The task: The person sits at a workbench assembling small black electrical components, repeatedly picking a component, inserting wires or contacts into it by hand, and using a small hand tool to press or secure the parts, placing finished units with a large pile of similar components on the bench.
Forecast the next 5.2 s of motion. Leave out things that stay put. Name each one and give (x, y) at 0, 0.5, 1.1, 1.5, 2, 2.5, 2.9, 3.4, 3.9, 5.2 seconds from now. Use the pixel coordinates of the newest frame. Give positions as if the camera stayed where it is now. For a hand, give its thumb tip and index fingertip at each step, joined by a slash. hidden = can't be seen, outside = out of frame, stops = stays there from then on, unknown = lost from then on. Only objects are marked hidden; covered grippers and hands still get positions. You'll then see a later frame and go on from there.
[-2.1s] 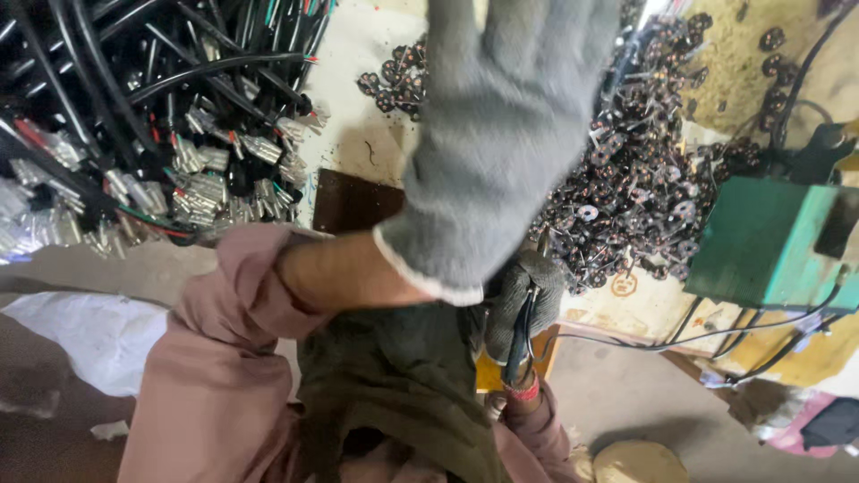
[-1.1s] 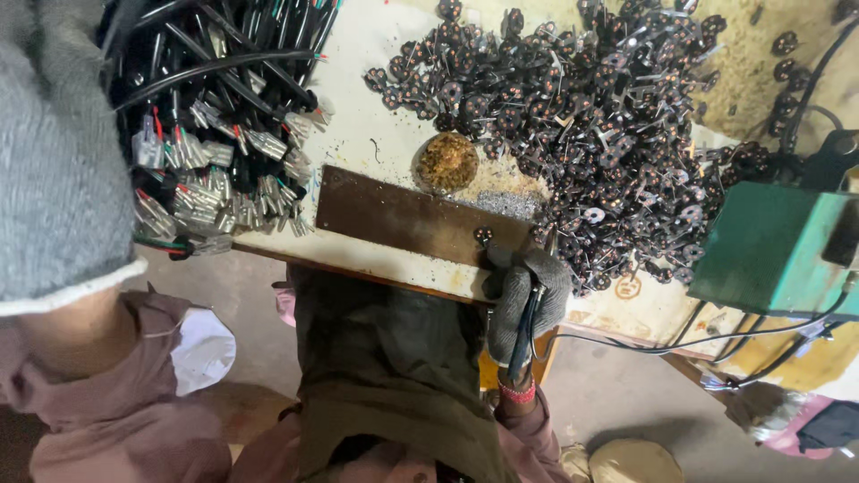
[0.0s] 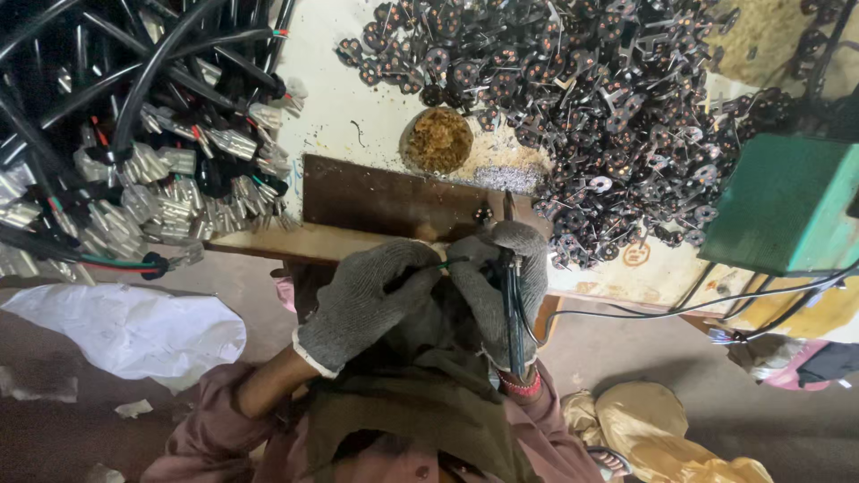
soldering iron with blue handle: (513, 288) (515, 296) (518, 300) (512, 299) (520, 289) (508, 270) (490, 263) (499, 301) (488, 298) (489, 294)
black cable with red and green wires: (409, 275) (406, 279) (398, 283) (407, 284) (412, 272) (396, 171) (391, 234) (312, 262) (315, 257) (317, 252)
small black round contact disc: (483, 213) (483, 213) (483, 213) (483, 213) (483, 213) (478, 218) (449, 221) stops
left hand: (431, 277)/(432, 259) (429, 280)/(430, 263) (425, 288)/(426, 271) (428, 284)/(429, 269) (445, 271)/(445, 264) (417, 158)/(408, 157) (423, 228)/(416, 218) (433, 236)/(427, 232) (440, 235)/(436, 227) (441, 233)/(436, 224)
right hand: (456, 268)/(495, 239) (453, 280)/(505, 248) (451, 281)/(493, 249) (452, 287)/(490, 252) (478, 255)/(516, 245) (464, 232)/(506, 223) (447, 232)/(473, 218) (474, 283)/(483, 271) (460, 278)/(475, 265) (461, 271)/(477, 263)

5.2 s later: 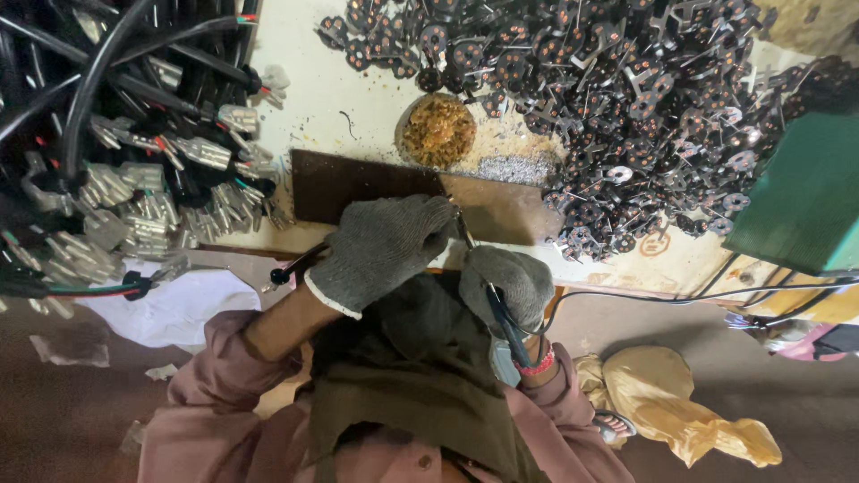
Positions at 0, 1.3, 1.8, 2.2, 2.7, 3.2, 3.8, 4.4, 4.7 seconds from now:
soldering iron with blue handle: (494, 295) (540, 291) (552, 333) (532, 308) (479, 261) (483, 295) (511, 290) (515, 283) (510, 290)
black cable with red and green wires: (311, 255) (310, 241) (304, 247) (307, 253) (305, 247) (304, 269) (409, 256) stops
small black round contact disc: (452, 212) (455, 213) (452, 215) (445, 221) (448, 217) (445, 216) (438, 214) (434, 205) (436, 214)
left hand: (444, 230)/(437, 220) (450, 228)/(442, 217) (444, 230)/(438, 221) (439, 233)/(428, 227) (445, 237)/(428, 223) (442, 228)/(427, 222) (429, 262)/(432, 239) (432, 257)/(428, 248) (435, 268)/(434, 250)
right hand: (465, 268)/(481, 263) (514, 265)/(520, 246) (531, 304)/(526, 292) (508, 267)/(510, 261) (462, 216)/(479, 203) (452, 261)/(470, 247) (459, 252)/(497, 234) (456, 262)/(499, 230) (498, 285)/(497, 250)

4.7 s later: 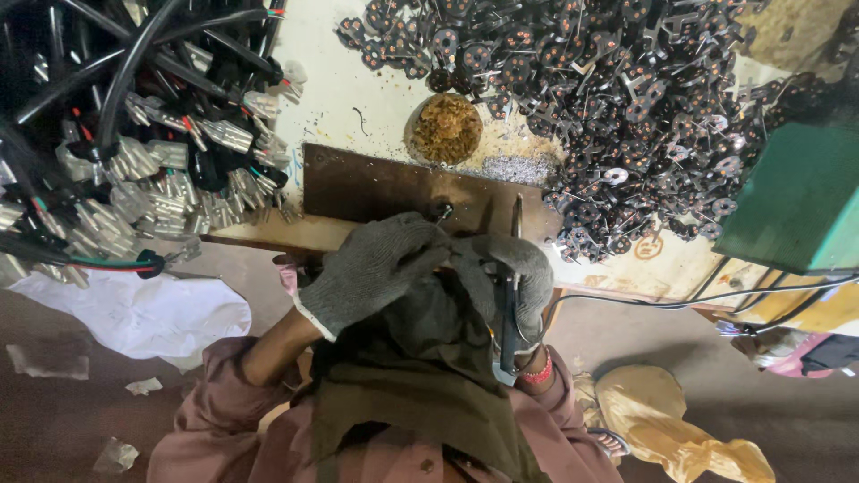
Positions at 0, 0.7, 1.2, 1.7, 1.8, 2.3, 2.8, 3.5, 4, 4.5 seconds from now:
soldering iron with blue handle: (511, 286) (524, 281) (533, 275) (519, 273) (521, 272) (486, 270) (492, 269) (493, 266) (523, 300) (488, 294)
black cable with red and green wires: (416, 251) (412, 253) (413, 250) (403, 149) (394, 156) (424, 250) (424, 248) (311, 258) stops
small black round contact disc: (442, 209) (441, 207) (440, 202) (404, 81) (395, 87) (449, 225) (458, 221) (450, 217) stops
left hand: (441, 259)/(440, 243) (443, 263)/(440, 253) (448, 250)/(448, 238) (419, 128)/(412, 130) (413, 135)/(404, 139) (432, 257)/(433, 241) (446, 244)/(446, 231) (440, 238)/(434, 216) (440, 232)/(432, 218) (443, 223)/(433, 216)
right hand: (500, 280)/(499, 247) (467, 259)/(483, 241) (480, 248)/(509, 235) (484, 236)/(512, 230) (483, 233)/(513, 228) (454, 242)/(463, 215) (463, 237)/(470, 210) (454, 236)/(472, 211) (476, 262)/(494, 245) (462, 271)/(473, 265)

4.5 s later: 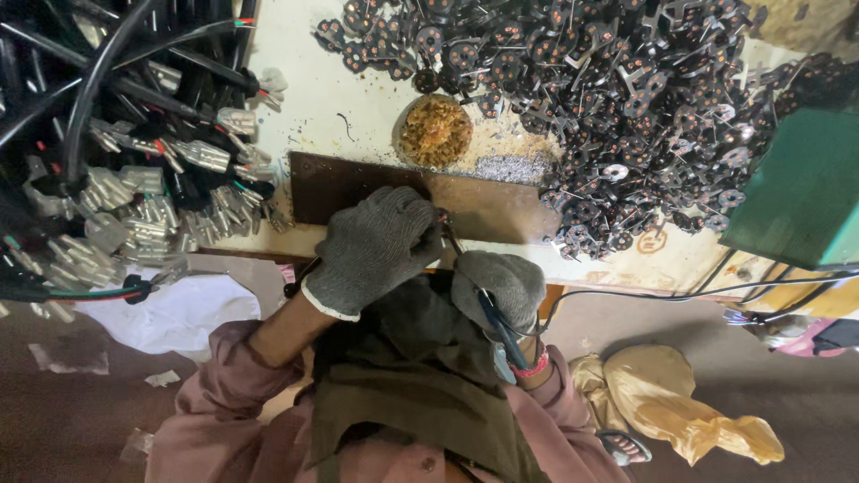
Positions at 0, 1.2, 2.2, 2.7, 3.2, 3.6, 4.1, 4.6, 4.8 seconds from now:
soldering iron with blue handle: (485, 298) (485, 294) (493, 291) (567, 300) (535, 290) (505, 275) (487, 286) (504, 283) (520, 265)
black cable with red and green wires: (306, 268) (307, 275) (305, 267) (296, 272) (286, 273) stops
small black round contact disc: (442, 216) (443, 218) (447, 220) (432, 217) (416, 216) stops
left hand: (437, 227)/(426, 221) (435, 243)/(434, 225) (435, 244)/(431, 226) (416, 237)/(417, 222) (404, 221)/(397, 223) stops
right hand: (459, 275)/(469, 268) (461, 267)/(473, 262) (462, 271)/(473, 260) (560, 295)/(553, 267) (519, 238)/(527, 230) (474, 225)/(501, 214) (487, 262)/(483, 243) (478, 252)/(491, 235) (492, 228)/(500, 213)

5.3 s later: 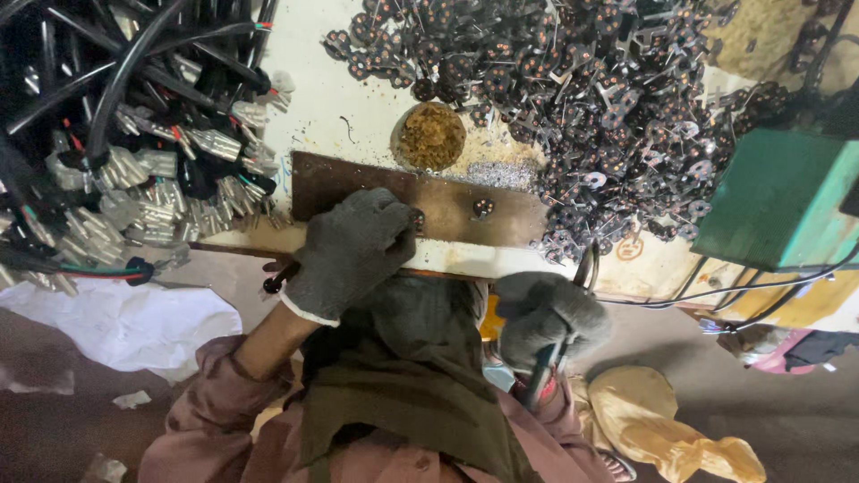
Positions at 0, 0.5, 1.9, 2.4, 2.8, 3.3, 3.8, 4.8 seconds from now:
soldering iron with blue handle: (557, 342) (484, 271) (575, 297) (511, 292) (506, 279) (494, 291) (485, 285) (486, 280)
black cable with red and green wires: (287, 272) (323, 276) hidden hidden hidden hidden hidden hidden
black cable with red and green wires: (114, 83) (114, 83) (455, 289) (421, 269) (392, 260) (394, 264) (393, 267) (409, 266)
left hand: (412, 236)/(411, 226) (444, 265)/(443, 239) (402, 312)/(426, 273) (416, 274)/(416, 264) (415, 265)/(416, 247) (412, 272)/(412, 257) (409, 274)/(410, 259) (411, 270)/(413, 252)
right hand: (532, 269)/(529, 251) (481, 239)/(485, 233) (526, 262)/(547, 235) (452, 255)/(445, 252) (450, 251)/(479, 228) (432, 264)/(459, 247) (431, 270)/(451, 252) (436, 260)/(466, 237)

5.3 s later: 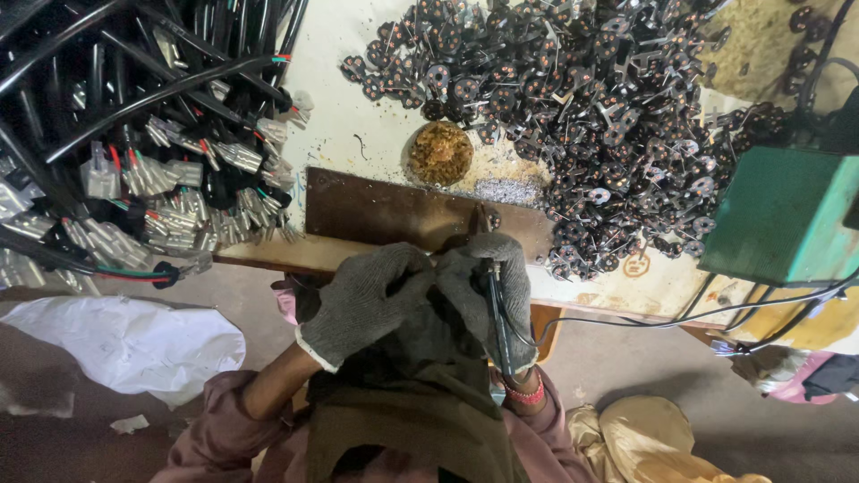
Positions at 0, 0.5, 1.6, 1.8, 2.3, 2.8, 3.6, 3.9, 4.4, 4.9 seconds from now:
soldering iron with blue handle: (494, 295) (499, 298) (503, 300) (508, 298) (526, 302) (528, 275) (494, 310) (493, 309) (486, 306) (486, 301)
black cable with red and green wires: (405, 278) (402, 280) (402, 290) (405, 283) (410, 261) (376, 214) (307, 277) stops
left hand: (427, 279)/(424, 271) (425, 278)/(422, 272) (431, 293)/(431, 277) (438, 284)/(436, 272) (432, 246)/(426, 237) (402, 202)/(395, 194) (435, 240)/(429, 238) stops
right hand: (444, 276)/(471, 253) (449, 280)/(477, 252) (487, 282)/(487, 260) (460, 279)/(490, 257) (486, 253)/(523, 245) (491, 234)/(520, 228) (486, 302)/(492, 283) (484, 305)/(494, 280) (458, 290)/(471, 272) (460, 291)/(472, 273)

